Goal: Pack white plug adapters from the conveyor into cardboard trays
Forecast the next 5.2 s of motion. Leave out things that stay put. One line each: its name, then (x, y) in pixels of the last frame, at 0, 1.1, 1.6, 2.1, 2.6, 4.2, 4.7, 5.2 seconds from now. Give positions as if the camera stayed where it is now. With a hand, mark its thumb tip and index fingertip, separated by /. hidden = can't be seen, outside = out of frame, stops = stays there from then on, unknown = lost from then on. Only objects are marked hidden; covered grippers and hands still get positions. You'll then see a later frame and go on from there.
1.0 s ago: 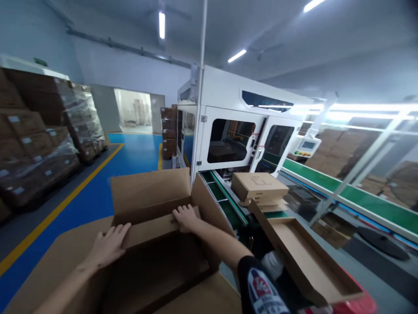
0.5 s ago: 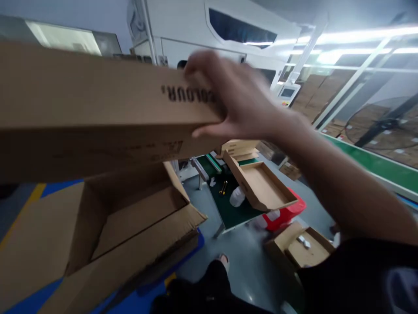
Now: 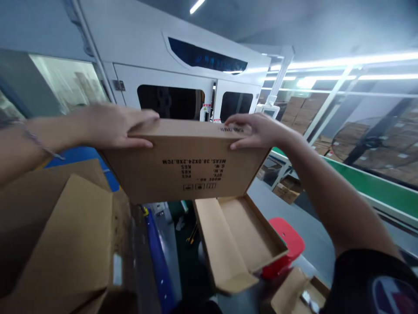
flat brown COLOUR box: (186, 161) (204, 152) (213, 157) (209, 165) stops
flat brown COLOUR box: outside outside outside outside (43, 311) outside (207, 142) (211, 154)
left hand: (162, 140)/(160, 115) (184, 150)/(181, 149) (186, 157)/(183, 158) unknown
right hand: (231, 147)/(226, 125) (231, 151)/(231, 156) (220, 152)/(222, 148) outside (130, 264)/(140, 252) (150, 127)/(169, 89) (245, 108)/(238, 118) (227, 157)/(229, 148)

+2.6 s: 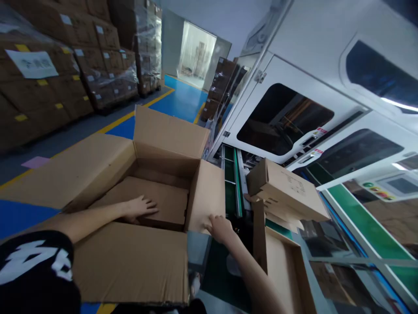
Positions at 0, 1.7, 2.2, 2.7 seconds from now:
flat brown COLOUR box: (150, 201) (306, 99) (327, 178) (306, 185)
right hand: (207, 224)/(212, 221) outside outside/(407, 180) (326, 203)/(335, 194)

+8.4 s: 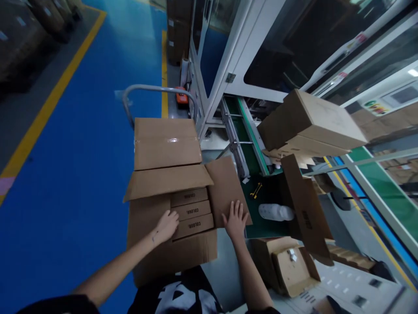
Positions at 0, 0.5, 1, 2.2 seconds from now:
flat brown COLOUR box: (189, 227) (189, 227) (189, 227) (180, 227)
right hand: (225, 213)/(233, 202) (211, 206)/(226, 197) (215, 206)/(227, 197) (202, 234)/(202, 235)

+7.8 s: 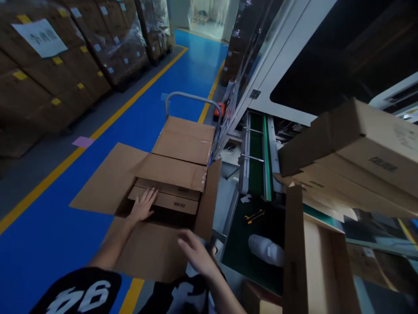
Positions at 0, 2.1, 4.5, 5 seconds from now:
flat brown COLOUR box: (165, 201) outside outside outside
flat brown COLOUR box: (168, 188) hidden (170, 196) (149, 137)

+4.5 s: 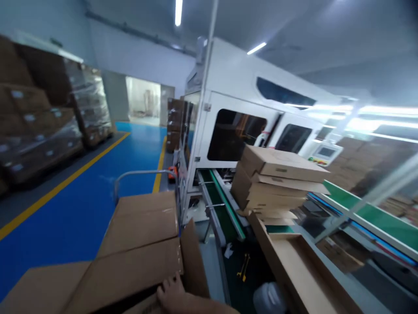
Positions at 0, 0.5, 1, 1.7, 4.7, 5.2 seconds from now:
flat brown COLOUR box: (147, 305) (171, 232) (341, 144) (317, 155) (307, 156) (307, 156)
flat brown COLOUR box: hidden hidden hidden hidden (216, 269) (326, 227)
right hand: (154, 298)/(155, 281) (227, 273)/(220, 239) outside/(378, 109) (338, 176)/(358, 164) outside/(272, 303) outside/(312, 232)

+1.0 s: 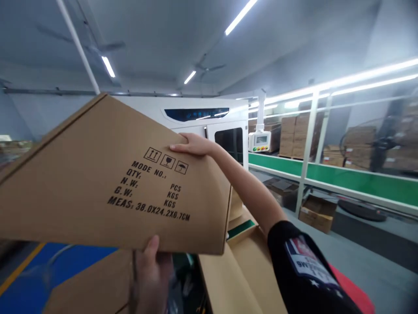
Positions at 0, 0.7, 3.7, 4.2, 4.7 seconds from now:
flat brown COLOUR box: (131, 188) (207, 168) stops
flat brown COLOUR box: hidden hidden outside (42, 295) (142, 153)
left hand: (165, 220)/(158, 207) (192, 179)/(182, 171) unknown
right hand: (168, 148)/(171, 145) (234, 175)/(239, 161) outside outside/(93, 284) (217, 174)/(232, 159)

